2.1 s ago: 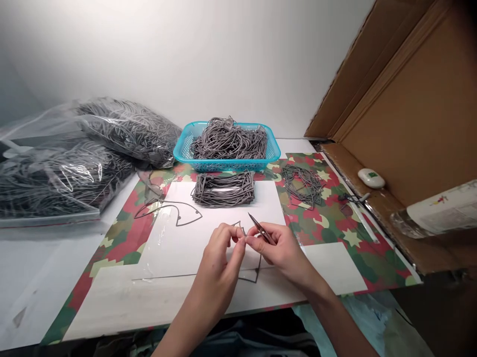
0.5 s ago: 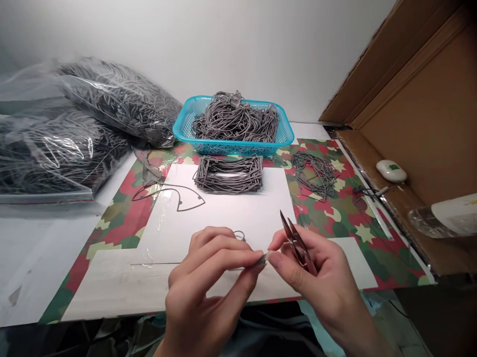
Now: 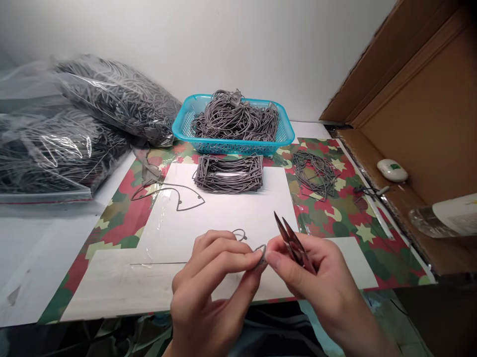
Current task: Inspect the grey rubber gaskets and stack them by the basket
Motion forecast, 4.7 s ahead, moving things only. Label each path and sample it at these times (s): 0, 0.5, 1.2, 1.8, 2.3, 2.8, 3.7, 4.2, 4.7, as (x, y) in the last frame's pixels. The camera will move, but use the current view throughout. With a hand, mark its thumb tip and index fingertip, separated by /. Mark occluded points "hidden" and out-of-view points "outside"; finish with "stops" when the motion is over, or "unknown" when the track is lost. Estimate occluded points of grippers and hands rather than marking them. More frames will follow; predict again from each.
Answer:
thread snips: (295, 248) (296, 249) (296, 248) (294, 254) (292, 252) (313, 279) (302, 289) (300, 288) (323, 280)
left hand: (254, 259)/(266, 268) (259, 264)/(268, 271) (263, 266)/(265, 267) (263, 273)/(271, 266) (255, 265)/(262, 274) (250, 258)/(259, 272) (251, 261)/(259, 273) (255, 260)/(260, 272) (253, 257)/(261, 274)
right hand: (257, 265)/(267, 273) (261, 269)/(272, 278) (266, 255)/(273, 276) (265, 263)/(269, 280) (289, 235)/(267, 264) (293, 300)/(284, 259) (287, 300)/(281, 270) (292, 287)/(280, 266) (299, 294)/(289, 266)

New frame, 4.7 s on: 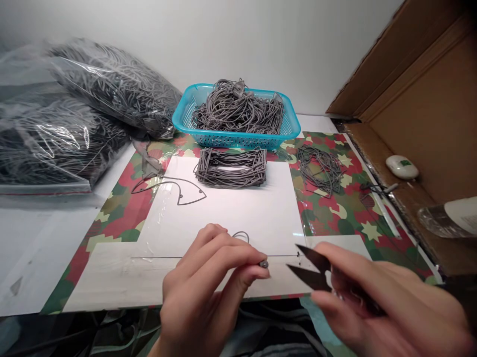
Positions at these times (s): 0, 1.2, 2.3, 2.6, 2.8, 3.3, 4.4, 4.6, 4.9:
thread snips: (333, 282) (286, 270) (296, 230) (307, 215) (307, 218) (310, 216) (307, 195) hidden hidden
grey rubber gasket: (249, 251) (246, 241) (253, 246) (250, 250) (251, 247) (246, 236) (257, 189) (271, 189) (271, 207)
left hand: (257, 255)/(266, 273) (243, 253)/(261, 264) (250, 248)/(259, 256) (250, 246)/(261, 254) (250, 245)/(262, 251) (236, 225)/(240, 232) (280, 146)/(280, 170) (299, 162)/(297, 185) (298, 169)/(296, 199)
right hand: (307, 297)/(294, 265) (294, 268)/(271, 272) (281, 235)/(279, 236) (288, 215)/(290, 234) (289, 218)/(288, 234) (289, 217)/(293, 229) (311, 191)/(306, 190) (307, 184)/(290, 186) (302, 188)/(298, 204)

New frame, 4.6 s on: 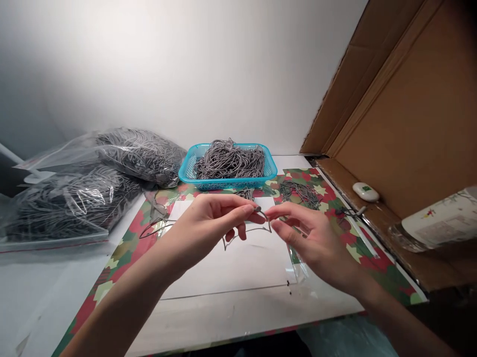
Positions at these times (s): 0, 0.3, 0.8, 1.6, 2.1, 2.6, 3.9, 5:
grey rubber gasket: (247, 225) (245, 237) (243, 196) (245, 251) (243, 253) (238, 254) (240, 245) hidden
grey rubber gasket: (155, 228) (155, 228) (155, 228) (155, 228) (155, 228) (155, 228) (155, 228) (174, 233)
left hand: (258, 207)/(262, 221) (256, 212)/(260, 231) (230, 220)/(229, 229) (223, 226)/(221, 226) (213, 260)/(205, 271) (208, 251)/(210, 252) (208, 227)/(207, 230) (188, 247)/(190, 252)
right hand: (269, 219)/(263, 220) (263, 223)/(263, 234) (264, 212)/(265, 216) (265, 261)/(265, 254) (273, 248)/(271, 256) (264, 272)/(264, 277) (272, 229)/(270, 237) (274, 253)/(268, 253)

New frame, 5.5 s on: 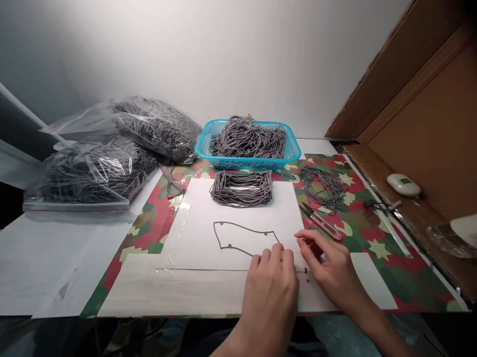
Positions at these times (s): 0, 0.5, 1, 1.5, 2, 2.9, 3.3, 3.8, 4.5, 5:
grey rubber gasket: (246, 240) (251, 240) (249, 240) (250, 238) (255, 230) (255, 233) (255, 232) (243, 175) hidden hidden
left hand: (278, 263)/(287, 260) (215, 234)/(211, 220) (216, 231)/(217, 227) (216, 221)/(216, 225) (212, 239)/(213, 237) (227, 218)/(227, 222) (227, 220)/(226, 224) (220, 167)/(217, 171) (220, 172)/(215, 165) (219, 174)/(216, 167)
right hand: (300, 241)/(294, 240) (279, 236)/(273, 230) (276, 235)/(273, 238) (283, 225)/(280, 229) (305, 244)/(299, 252) (287, 220)/(285, 223) (289, 217)/(289, 224) (268, 163)/(268, 169) (307, 200)/(313, 209) (316, 194)/(319, 200)

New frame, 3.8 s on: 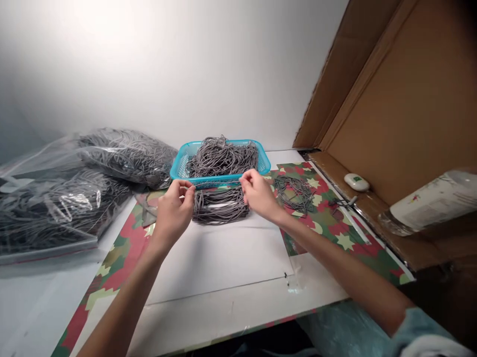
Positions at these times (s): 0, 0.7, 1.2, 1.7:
right hand: (240, 180)/(241, 186) (281, 208)/(288, 216) (289, 202)/(292, 207) (290, 177)/(296, 183)

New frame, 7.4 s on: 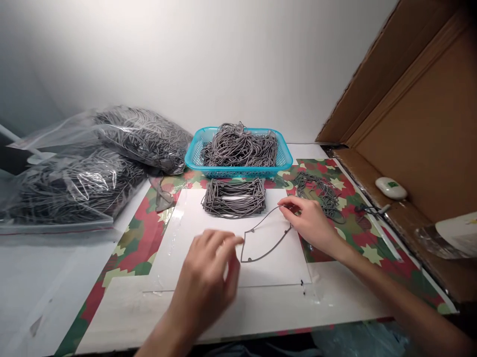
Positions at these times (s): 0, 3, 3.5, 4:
grey rubber gasket: (265, 234) (253, 227) stops
right hand: (282, 207)/(277, 209) (244, 181)/(248, 180) (247, 166)/(252, 165) (240, 184)/(243, 178)

